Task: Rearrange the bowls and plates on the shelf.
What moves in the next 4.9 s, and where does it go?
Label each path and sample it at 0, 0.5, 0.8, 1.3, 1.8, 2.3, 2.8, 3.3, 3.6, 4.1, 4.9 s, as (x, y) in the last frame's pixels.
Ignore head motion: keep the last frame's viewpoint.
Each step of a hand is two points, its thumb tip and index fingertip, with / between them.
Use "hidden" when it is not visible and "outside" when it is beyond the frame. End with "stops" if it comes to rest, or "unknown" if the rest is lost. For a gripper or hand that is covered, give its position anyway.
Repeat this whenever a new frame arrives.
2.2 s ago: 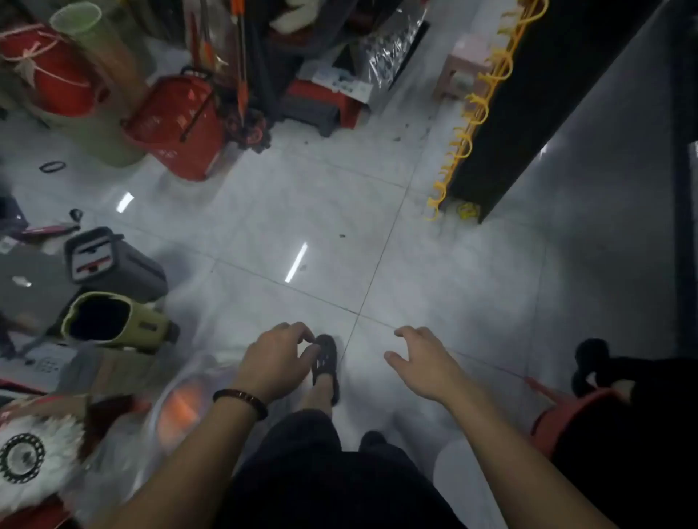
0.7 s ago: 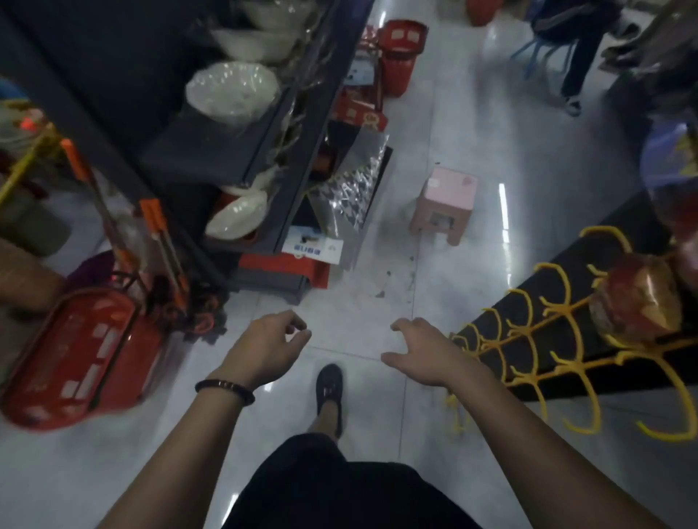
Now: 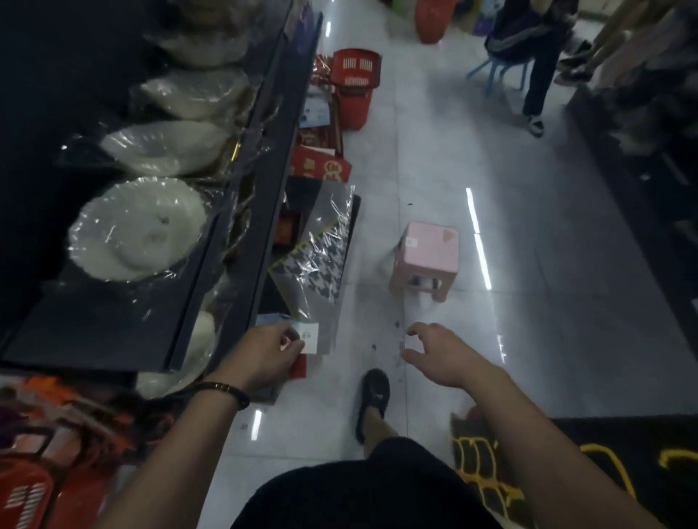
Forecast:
white scalloped bowl in plastic wrap: (213, 11) (213, 11) (213, 11) (213, 11) (213, 11) (213, 11) (223, 11) outside (203, 5) (165, 87) (142, 228)
left hand: (302, 342)/(297, 341) (335, 209)/(330, 215) (334, 147)/(329, 153) (313, 84)/(309, 91) (267, 14)/(264, 18) (245, 3)/(244, 2) outside (247, 1)/(244, 0) outside (178, 80)/(163, 81) (147, 256)/(141, 267)
right hand: (400, 350)/(408, 331) (393, 210)/(394, 204) (389, 155)/(387, 150) (353, 84)/(351, 82) (295, 8)/(287, 9) outside outside outside outside (206, 35)/(203, 37) (201, 177)/(168, 171)

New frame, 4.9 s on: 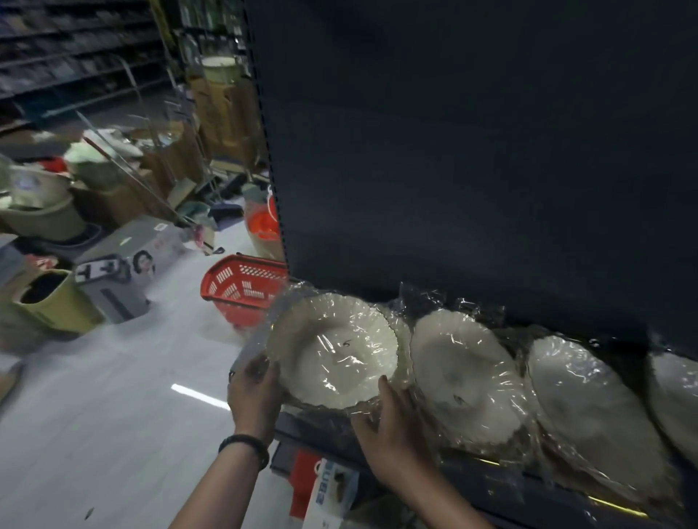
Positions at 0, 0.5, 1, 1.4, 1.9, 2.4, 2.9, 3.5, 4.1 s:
white scalloped bowl in plastic wrap: (333, 350) (353, 352) (327, 339) (327, 340) (327, 340) (327, 340) hidden hidden hidden
white scalloped bowl in plastic wrap: (467, 376) (467, 376) (467, 376) (467, 376) (461, 373) (448, 362) (337, 326) (329, 338) (329, 339)
left hand: (279, 358)/(278, 353) (308, 362)/(299, 352) (287, 359)/(274, 357) (336, 367)/(325, 360) (431, 379)/(422, 384) (414, 378)/(410, 367) (311, 380)/(305, 377) (299, 379)/(269, 371) (305, 399)/(296, 384)
right hand: (359, 409)/(382, 371) (352, 425)/(394, 382) (331, 410)/(368, 365) (428, 451)/(432, 441) (491, 458)/(485, 456) (482, 435)/(477, 427) (380, 389)/(393, 349) (362, 372)/(384, 341) (359, 375)/(377, 346)

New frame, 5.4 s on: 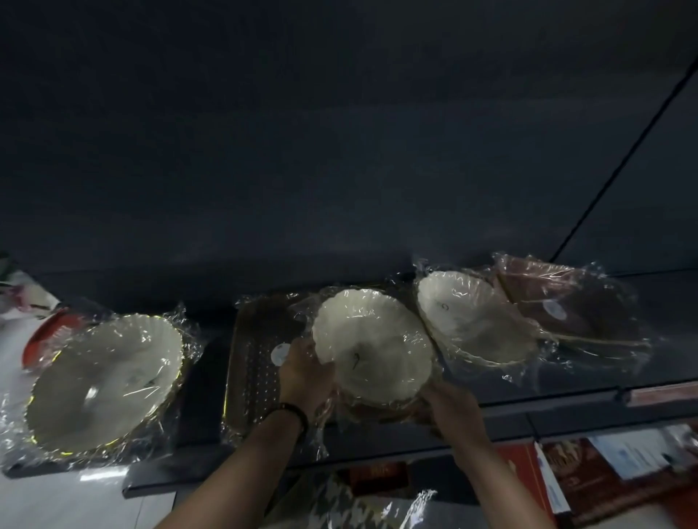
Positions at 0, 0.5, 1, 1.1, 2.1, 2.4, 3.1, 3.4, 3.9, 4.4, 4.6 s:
white scalloped bowl in plastic wrap: (373, 346) (335, 345) (227, 357) (197, 362) (157, 367) (164, 353) (137, 349) stops
white scalloped bowl in plastic wrap: (474, 319) (474, 319) (474, 319) (474, 319) (474, 319) (474, 319) (474, 319) (474, 319) (461, 317) (451, 313) (423, 317)
left hand: (342, 360)/(331, 345) (287, 375)/(279, 357) (125, 412)/(129, 384) (79, 421)/(90, 395) (24, 430)/(39, 406) (38, 402)/(48, 380) (228, 363)/(230, 352) (371, 361)/(373, 358) (444, 315)/(429, 327) (420, 320)/(416, 308) (387, 327)/(381, 322)
right hand: (423, 390)/(417, 402) (403, 369)/(401, 370) (277, 369)/(277, 341) (243, 368)/(237, 345) (167, 377)/(173, 355) (176, 362)/(168, 361) (303, 361)/(294, 355) (446, 369)/(444, 373) (515, 369)/(516, 365) (517, 363)/(512, 359) (510, 350)/(505, 347)

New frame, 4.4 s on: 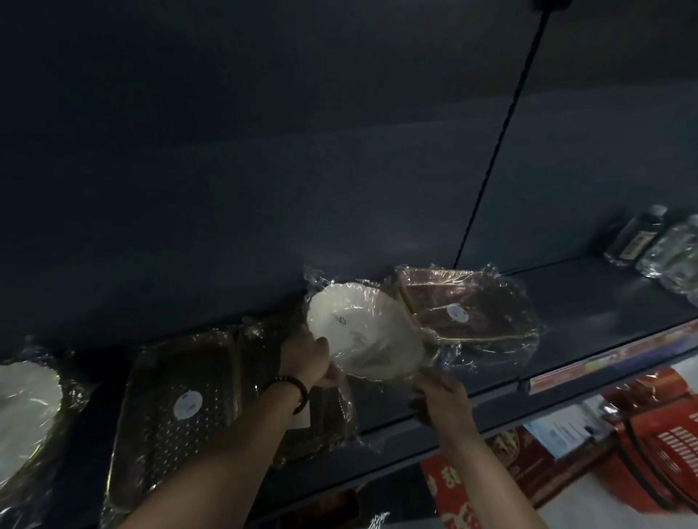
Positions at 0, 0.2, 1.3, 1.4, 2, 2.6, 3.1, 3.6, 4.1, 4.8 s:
white scalloped bowl in plastic wrap: (364, 330) (335, 339) (18, 428) (11, 428) (34, 428) outside stops
pink rectangular tray with white label: (286, 382) (286, 382) (286, 382) (286, 382) (286, 382) (286, 382) (286, 382) (259, 396) (247, 383) (142, 417)
left hand: (320, 346)/(317, 334) (282, 360)/(279, 356) outside outside outside outside (212, 487)/(210, 492) (240, 477)/(241, 493) (211, 452)/(213, 446) (111, 489)/(100, 485)
right hand: (412, 375)/(411, 372) (404, 364)/(401, 361) (32, 433)/(30, 391) (15, 436)/(2, 405) (22, 449)/(56, 403) (86, 425)/(92, 408) (333, 426)/(359, 423) (341, 422)/(337, 437) (338, 418)/(329, 438) (210, 452)/(213, 467)

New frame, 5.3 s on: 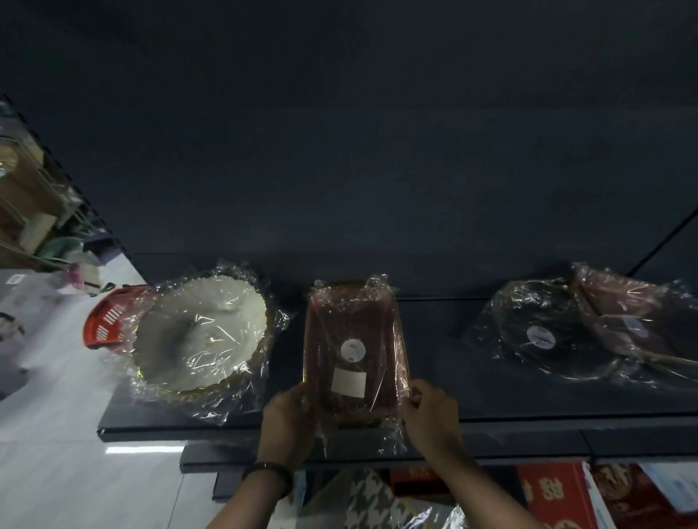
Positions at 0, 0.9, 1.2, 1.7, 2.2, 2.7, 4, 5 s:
pink rectangular gold-rimmed tray: (639, 321) (639, 321) (646, 324) (645, 326) (577, 332) (429, 349) (353, 350) (356, 350)
left hand: (314, 400)/(321, 400) (537, 347)/(532, 331) (570, 347)/(565, 336) (565, 354)/(558, 339) (501, 316)/(488, 308) (369, 382)/(373, 383) (314, 404)/(311, 373) (582, 379)/(572, 365)
right hand: (406, 400)/(406, 390) (617, 351)/(606, 360) (635, 349)/(629, 355) (661, 349)/(645, 353) (615, 390)/(608, 409) (481, 407)/(469, 417) (408, 379)/(403, 364) (694, 385)/outside

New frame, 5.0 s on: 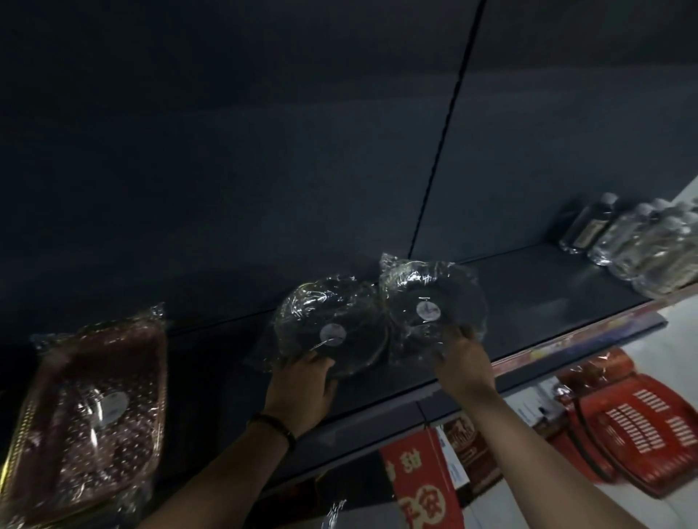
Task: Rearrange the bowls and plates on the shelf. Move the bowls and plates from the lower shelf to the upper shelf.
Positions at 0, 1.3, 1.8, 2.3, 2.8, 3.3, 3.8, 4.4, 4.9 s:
clear round plate in plastic wrap: (330, 326) (332, 354) (327, 346) (326, 346) (261, 363) (246, 360) (246, 360) hidden hidden
clear round plate in plastic wrap: (433, 308) (340, 321) (328, 334) (325, 339) (260, 358) (245, 354) (245, 354) hidden hidden
left hand: (337, 378)/(336, 363) (272, 355)/(277, 344) (294, 380)/(295, 353) (294, 394)/(282, 357) (217, 425)/(208, 377) (189, 446)/(197, 423) outside outside outside
right hand: (435, 353)/(441, 329) (370, 396)/(346, 375) (347, 359)/(353, 355) (385, 338)/(383, 347) (315, 351)/(315, 361) (317, 370)/(314, 382) outside outside outside/(283, 522)

